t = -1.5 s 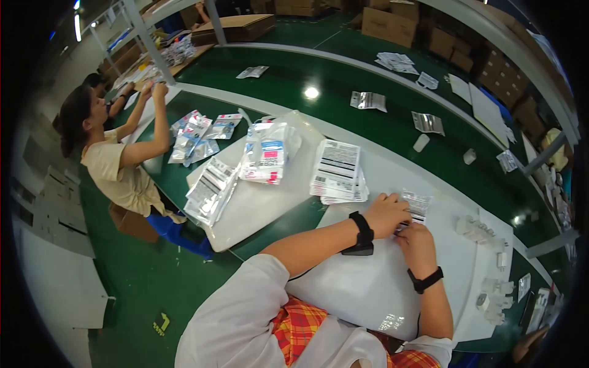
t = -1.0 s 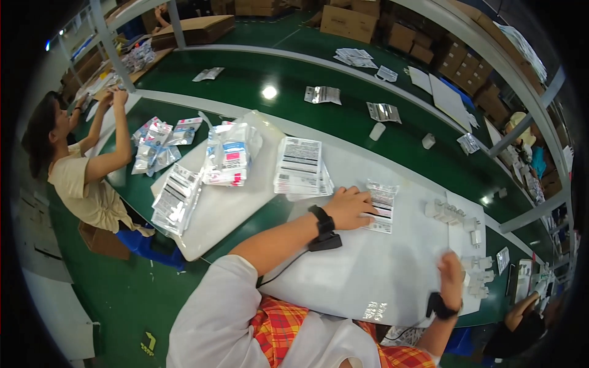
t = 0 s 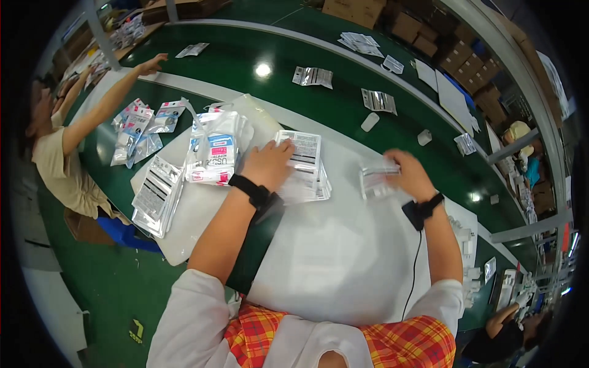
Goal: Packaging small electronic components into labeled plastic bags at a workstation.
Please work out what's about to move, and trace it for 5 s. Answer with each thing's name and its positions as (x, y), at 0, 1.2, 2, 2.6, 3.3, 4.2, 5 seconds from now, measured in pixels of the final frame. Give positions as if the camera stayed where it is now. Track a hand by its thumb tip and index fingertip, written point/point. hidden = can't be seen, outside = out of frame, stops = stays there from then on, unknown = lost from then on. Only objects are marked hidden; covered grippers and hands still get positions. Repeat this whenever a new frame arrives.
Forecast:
labeled plastic bag: (378, 179) (253, 70) stops
labeled plastic bag: (298, 161) (362, 202) (371, 210) (364, 191) (368, 194) (387, 186) (377, 216)
white USB charger: (370, 121) (370, 121) (371, 114) (384, 229) hidden (395, 212) hidden
left hand: (289, 165)/(293, 147) (346, 214)/(357, 186) (365, 212)/(373, 196) (367, 208)/(374, 191) (360, 183)/(375, 169) (384, 178)/(383, 180) (351, 229)/(366, 224)
right hand: (383, 173)/(388, 152) (359, 265)/(355, 241) (369, 112)/(375, 104) (368, 238)/(382, 213) (387, 206)/(381, 178) (400, 193)/(391, 196) (363, 243)/(362, 239)

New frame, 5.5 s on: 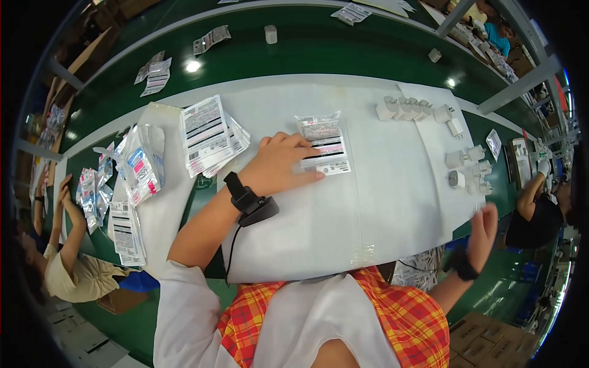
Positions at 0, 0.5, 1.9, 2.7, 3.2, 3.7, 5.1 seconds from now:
labeled plastic bag: (324, 144) (317, 143) (248, 42) stops
labeled plastic bag: (205, 133) (205, 133) (306, 142) (302, 133) (296, 124) (292, 116) (286, 135)
white USB charger: (271, 34) (271, 34) (271, 34) (271, 34) (249, 36) hidden hidden
left hand: (306, 170)/(316, 156) (299, 169)/(303, 151) (310, 119)/(310, 113) (312, 152)/(318, 125) (342, 139)/(346, 121) (330, 125)/(323, 113) (282, 125)/(292, 110)
right hand: (471, 214)/(473, 210) (402, 174)/(407, 142) (313, 134)/(307, 126) (362, 191)/(333, 170) (266, 37)/(266, 16) unknown

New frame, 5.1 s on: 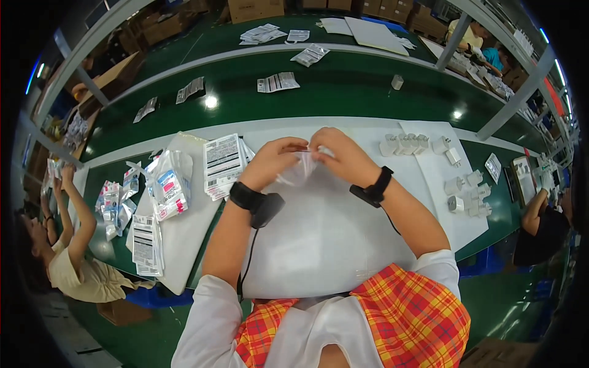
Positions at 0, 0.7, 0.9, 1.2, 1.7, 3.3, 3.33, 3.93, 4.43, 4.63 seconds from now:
labeled plastic bag: (299, 168) (331, 161) (333, 147) (337, 178) (331, 170) (305, 170) (302, 169) (274, 66) (249, 76) (249, 76)
labeled plastic bag: (224, 162) (224, 162) (224, 162) (224, 162) (224, 162) (227, 162) (227, 162) (323, 174) (315, 168) (319, 177)
white USB charger: hidden (322, 182) (325, 167) hidden hidden hidden hidden hidden hidden hidden
left hand: (295, 161)/(304, 148) (317, 159)/(323, 162) (315, 142)/(324, 144) (311, 187)/(319, 181) (314, 198)/(328, 186) (223, 161)/(218, 149) (222, 164)/(217, 152) (308, 181)/(308, 174) (297, 179)/(301, 163) (302, 191)/(305, 167)
right hand: (318, 154)/(313, 144) (344, 162)/(337, 166) (348, 150)/(340, 156) (359, 178)/(350, 173) (328, 205)/(327, 205) (345, 166)/(328, 135) (342, 167)/(322, 138) (303, 112)/(302, 105) (319, 202)/(309, 189) (345, 238)/(327, 217)

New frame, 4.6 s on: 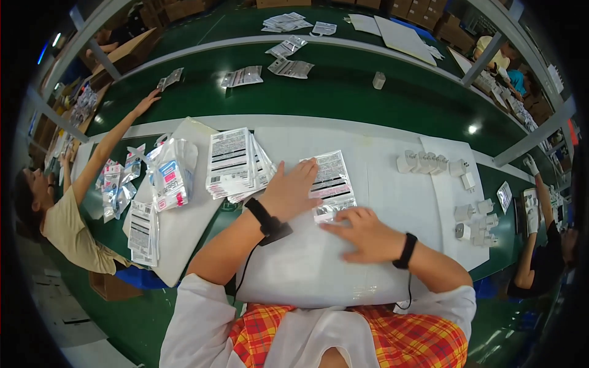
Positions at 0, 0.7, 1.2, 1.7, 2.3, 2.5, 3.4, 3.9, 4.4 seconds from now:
labeled plastic bag: (329, 186) (329, 193) (330, 178) (317, 168) (313, 176) (319, 150) (337, 161) (338, 174) (337, 179)
white USB charger: (379, 80) (364, 86) (361, 153) (331, 189) hidden hidden hidden hidden hidden
left hand: (310, 197)/(317, 173) (328, 202)/(332, 184) (321, 194)/(332, 172) (323, 191)/(335, 175) (316, 164)/(322, 151) (308, 151)/(320, 142) (314, 170)/(321, 165) (321, 195)/(337, 186) (320, 201)/(334, 189)
right hand: (347, 253)/(332, 230) (366, 73)/(376, 70) (362, 155)/(356, 140) (333, 210)/(336, 186) (337, 171)/(335, 164) (343, 151)/(347, 147) (361, 177)/(355, 171) (338, 209)/(333, 208) (474, 270)/(477, 264)

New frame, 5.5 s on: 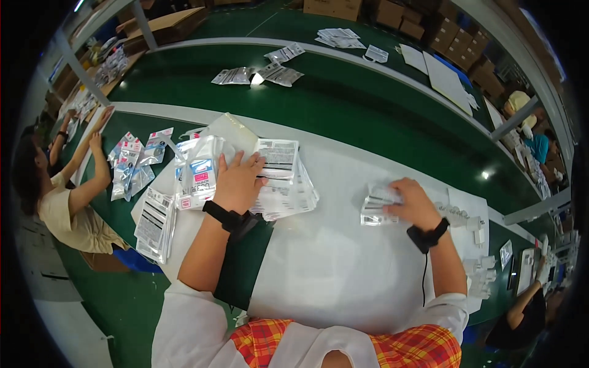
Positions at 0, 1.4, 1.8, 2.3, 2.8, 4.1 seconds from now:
labeled plastic bag: (380, 204) (395, 130) stops
labeled plastic bag: (276, 163) (371, 211) (371, 218) (372, 217) (369, 216) (383, 213)
white USB charger: (463, 219) (463, 219) (469, 221) (428, 211) (375, 239) (371, 229)
left hand: (260, 177)/(262, 159) (353, 221)/(365, 203) (353, 230)/(369, 208) (361, 224)/(374, 214) (369, 226)/(382, 210) (369, 196)/(369, 199)
right hand: (390, 207)/(392, 178) (360, 256)/(353, 237) (458, 223)/(472, 201) (420, 219)/(429, 196) (373, 252)/(384, 223) (389, 214)/(384, 214)

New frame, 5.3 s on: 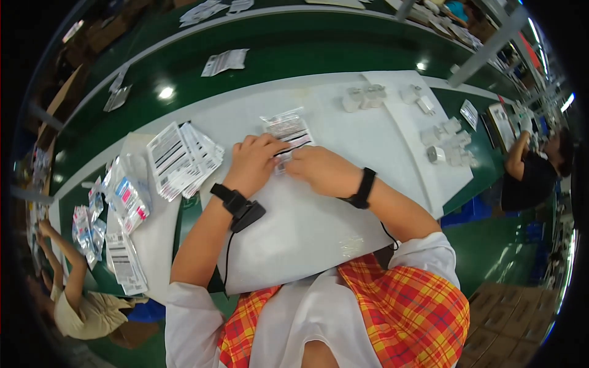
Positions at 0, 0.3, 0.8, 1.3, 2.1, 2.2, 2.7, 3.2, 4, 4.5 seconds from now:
labeled plastic bag: (288, 137) (284, 142) (282, 142) (293, 56) (279, 43) stops
labeled plastic bag: (170, 159) (170, 159) (170, 159) (171, 152) (262, 130) (263, 137) (274, 135) (269, 136) (260, 137) (280, 129)
white USB charger: (378, 95) (378, 95) (378, 95) (378, 95) (378, 95) (378, 95) (375, 93) (282, 122) (279, 143) (277, 156)
left hand: (271, 162)/(284, 149) (274, 170)/(280, 154) (270, 167)/(272, 147) (176, 168)/(173, 161) (257, 145)/(257, 127) (257, 157)/(256, 133) (269, 148)/(274, 122) (273, 149)/(281, 128) (254, 135)/(260, 114) (266, 123)/(270, 126)
right hand: (308, 172)/(303, 170) (466, 222)/(470, 218) (348, 149)/(345, 123) (301, 60)/(300, 40) (280, 167)/(267, 157) (296, 186)/(275, 175) (380, 102)/(375, 82) (291, 138)/(294, 110) (280, 126)/(267, 115) (291, 127)/(293, 137)

